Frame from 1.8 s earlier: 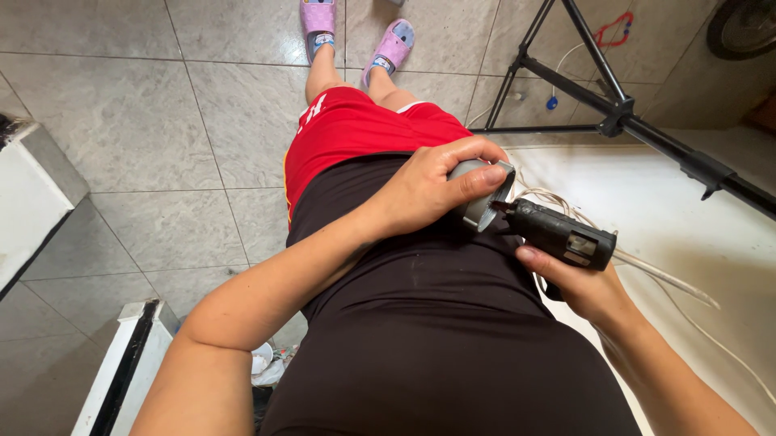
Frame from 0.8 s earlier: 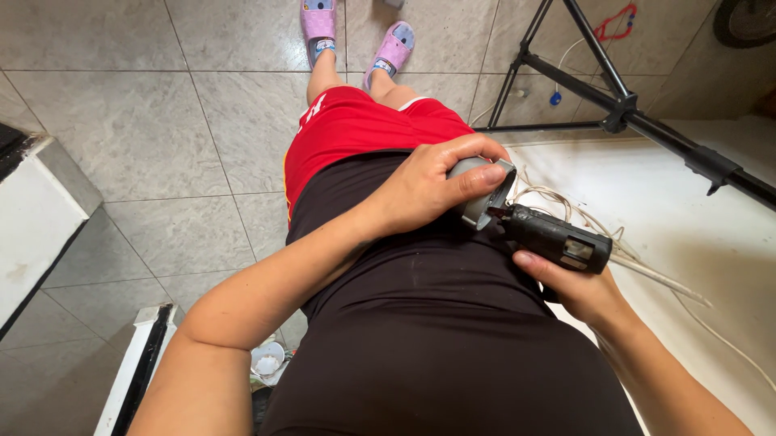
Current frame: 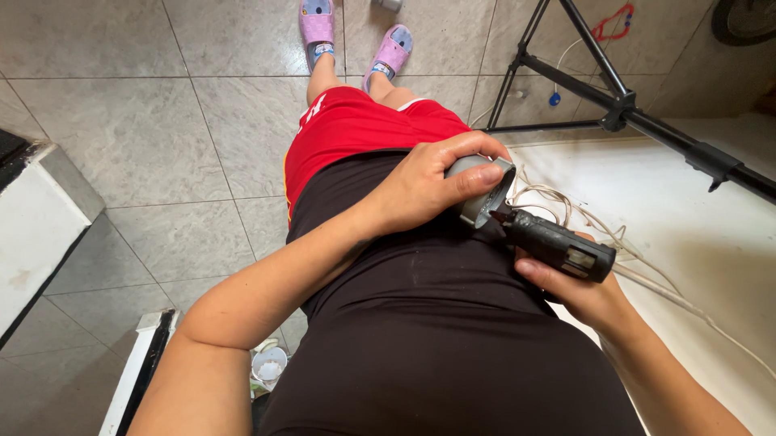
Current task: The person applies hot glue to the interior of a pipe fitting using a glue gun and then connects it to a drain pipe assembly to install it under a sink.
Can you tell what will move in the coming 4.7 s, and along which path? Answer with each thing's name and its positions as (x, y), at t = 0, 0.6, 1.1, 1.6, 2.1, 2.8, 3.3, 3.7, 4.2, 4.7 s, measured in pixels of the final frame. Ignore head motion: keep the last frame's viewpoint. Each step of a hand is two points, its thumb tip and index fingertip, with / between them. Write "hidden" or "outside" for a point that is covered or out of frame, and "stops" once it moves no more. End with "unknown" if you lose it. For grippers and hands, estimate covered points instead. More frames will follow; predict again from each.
gray plastic cup-shaped pipe fitting: (484, 194) (488, 186) (492, 183) (495, 183) (493, 183) (491, 186) (490, 189) (492, 192) stops
left hand: (496, 176)/(504, 162) (498, 190)/(513, 163) (499, 197)/(518, 160) (490, 203)/(514, 162) (487, 207)/(512, 162) (481, 214)/(510, 166) (478, 219)/(508, 171) (479, 220)/(511, 173) stops
right hand: (520, 268)/(523, 259) (518, 260)/(515, 240) (517, 259)/(513, 238) (523, 257)/(520, 238) (517, 260)/(517, 243) (515, 262)/(519, 237) (515, 261)/(517, 243) (510, 266)/(510, 246) (512, 269)/(517, 252) (513, 265)/(516, 245)

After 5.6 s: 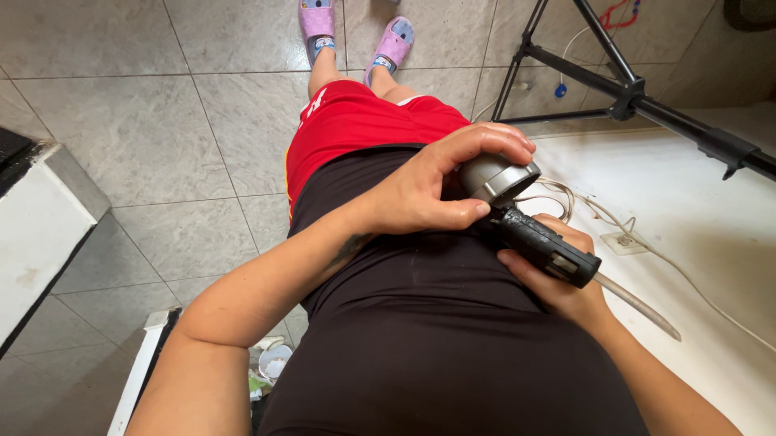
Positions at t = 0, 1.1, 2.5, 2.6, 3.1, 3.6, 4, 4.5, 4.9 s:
gray plastic cup-shaped pipe fitting: (498, 180) (484, 195) (486, 256) (486, 257) (484, 257) (484, 249) (484, 240) (479, 236) (477, 232)
black corded hot glue gun: (546, 247) (567, 260) (580, 265) (579, 264) (576, 260) (579, 259) (581, 254) (577, 251) (576, 243)
left hand: (479, 214)/(517, 165) (486, 133)/(517, 178) (510, 247)/(492, 277) (509, 248)/(491, 278) (509, 245)/(491, 274) (505, 234)/(490, 265) (503, 216)/(486, 256) (491, 212)/(481, 251) (491, 205)/(480, 247)
right hand: (501, 258)/(508, 241) (519, 279)/(525, 250) (580, 241)/(577, 226) (582, 238)/(579, 226) (578, 235)/(581, 222) (577, 232)/(583, 225) (580, 232)/(589, 228) (583, 228)/(586, 226) (558, 223)/(559, 212)

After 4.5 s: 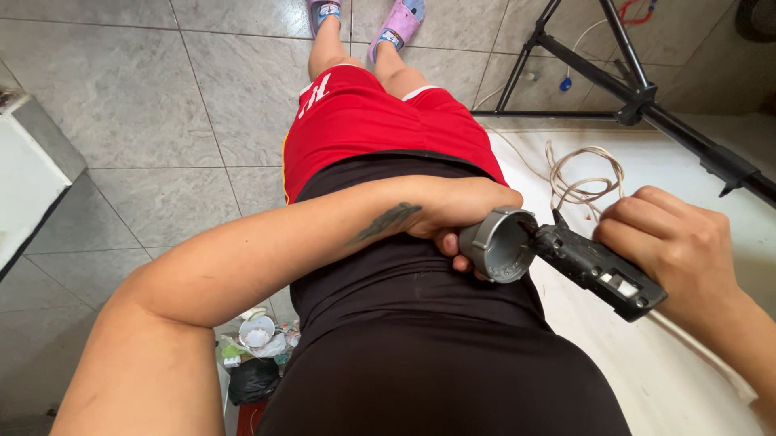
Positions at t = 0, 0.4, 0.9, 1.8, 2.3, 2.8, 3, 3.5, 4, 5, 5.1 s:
gray plastic cup-shaped pipe fitting: (500, 245) (498, 241) (498, 239) (498, 237) (500, 235) (504, 222) (505, 219) (509, 226) stops
black corded hot glue gun: (597, 269) (599, 262) (596, 263) (598, 267) (601, 270) (625, 270) (615, 257) (619, 251) (611, 252) (619, 269) (617, 267)
left hand: (514, 221)/(501, 260) (515, 215)/(501, 256) (517, 209)/(500, 255) (512, 201)/(502, 248) (515, 198)/(505, 245) (512, 182)/(506, 230) (515, 183)/(513, 233) (520, 192)/(516, 235) (524, 201)/(518, 244) (522, 185)/(518, 233) (522, 185)/(518, 233)
right hand: (605, 247)/(609, 245) (582, 240)/(584, 229) (584, 245)/(597, 243) (592, 251)/(604, 249) (587, 260)/(609, 256) (587, 290)/(607, 256) (573, 284)/(591, 241) (578, 257)/(599, 247) (569, 256)/(594, 248) (578, 274)/(599, 258) (575, 269)/(597, 251)

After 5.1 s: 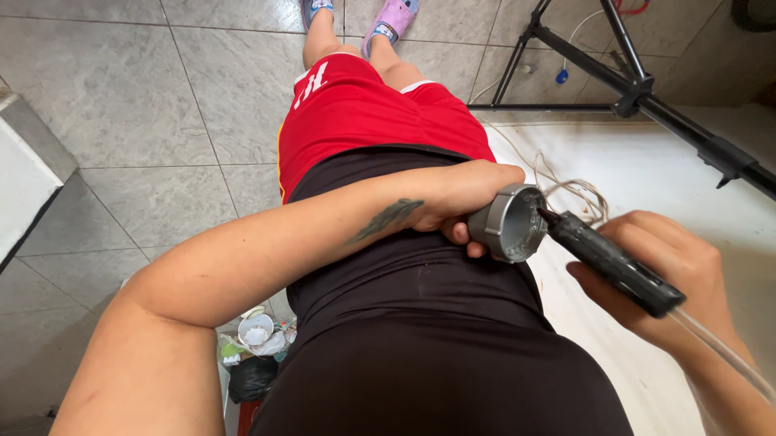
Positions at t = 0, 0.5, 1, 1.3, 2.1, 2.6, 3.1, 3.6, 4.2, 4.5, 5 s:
gray plastic cup-shaped pipe fitting: (508, 224) (508, 224) (508, 220) (509, 224) (509, 226) (509, 223) (518, 182) (507, 225) (514, 228) stops
black corded hot glue gun: (615, 264) (602, 254) (631, 265) (615, 256) (620, 259) (646, 270) (656, 240) (633, 261) (623, 241) (626, 240) (620, 243)
left hand: (519, 183)/(515, 231) (518, 183)/(515, 230) (519, 179)/(513, 227) (520, 180)/(514, 227) (521, 183)/(513, 233) (520, 184)/(510, 239) (488, 135)/(547, 129) (498, 162)/(531, 223) (528, 165)/(522, 245) (531, 161)/(523, 242) (529, 159)/(524, 234)
right hand: (573, 266)/(594, 249) (568, 258)/(591, 244) (583, 276)/(599, 254) (573, 266)/(591, 254) (583, 273)/(600, 252) (669, 281)/(658, 219) (589, 253)/(599, 217) (585, 281)/(598, 253) (586, 258)/(602, 240) (586, 255)/(604, 237) (577, 250)/(597, 237)

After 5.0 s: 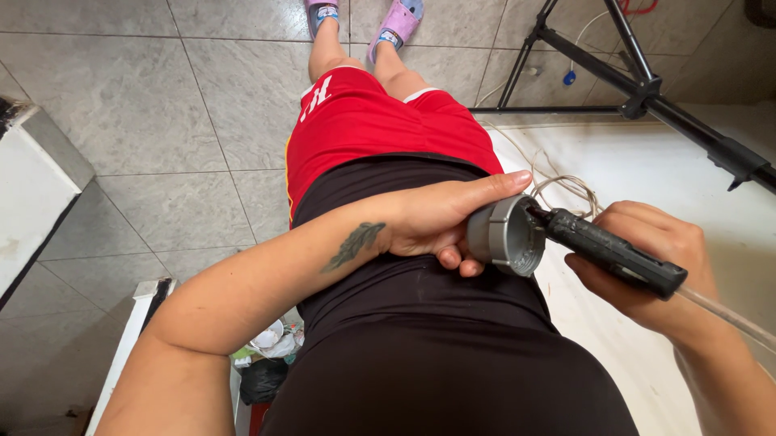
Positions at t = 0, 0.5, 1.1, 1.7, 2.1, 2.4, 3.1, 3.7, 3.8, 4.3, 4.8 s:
gray plastic cup-shaped pipe fitting: (507, 235) (504, 235) (502, 234) (502, 236) (505, 237) (506, 236) (509, 235) (507, 219) (505, 193) (478, 148) (537, 198)
black corded hot glue gun: (614, 253) (610, 259) (607, 265) (614, 269) (613, 264) (617, 263) (617, 273) (605, 276) (612, 277) (553, 237) (565, 254)
left hand: (521, 171)/(519, 244) (518, 171)/(516, 239) (517, 170)/(509, 245) (520, 174)/(508, 249) (524, 173)/(508, 253) (527, 173)/(512, 248) (535, 179)/(530, 226) (523, 168)/(530, 199) (507, 147)/(528, 163) (460, 98)/(496, 123) (543, 155)/(555, 170)
right hand: (572, 260)/(590, 247) (569, 265)/(588, 252) (570, 273)/(588, 262) (575, 284)/(586, 257) (570, 276)/(587, 255) (575, 275)/(594, 263) (573, 283)/(601, 276) (566, 294)/(580, 266) (570, 303)/(568, 270) (510, 237)/(521, 206) (530, 237)/(567, 224)

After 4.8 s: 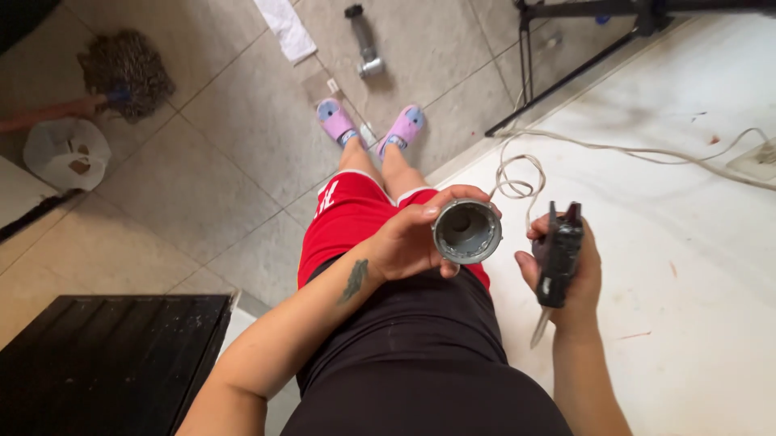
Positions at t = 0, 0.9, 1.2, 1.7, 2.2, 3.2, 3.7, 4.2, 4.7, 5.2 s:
gray plastic cup-shaped pipe fitting: (467, 231) (523, 235) (499, 276) (482, 278) (472, 270) (451, 270) (458, 297) (465, 295) (466, 300) (462, 303)
black corded hot glue gun: (559, 256) (637, 270) (608, 299) (589, 298) (584, 307) (652, 341) (713, 378) (564, 343) stops
left hand: (434, 205)/(483, 194) (503, 264)/(502, 197) (483, 301)/(507, 232) (473, 304)/(500, 239) (467, 303)/(494, 230) (404, 268)/(474, 228) (414, 278)/(491, 268) (451, 300)/(486, 263) (453, 306)/(489, 269) (448, 309)/(483, 272)
right hand: (515, 254)/(540, 227) (602, 292)/(591, 264) (577, 317)/(582, 297) (554, 309)/(568, 307) (546, 312)/(560, 311) (602, 359)/(589, 303) (695, 421)/(662, 360) (530, 348)/(543, 340) (534, 341)/(542, 339) (533, 347)/(547, 348)

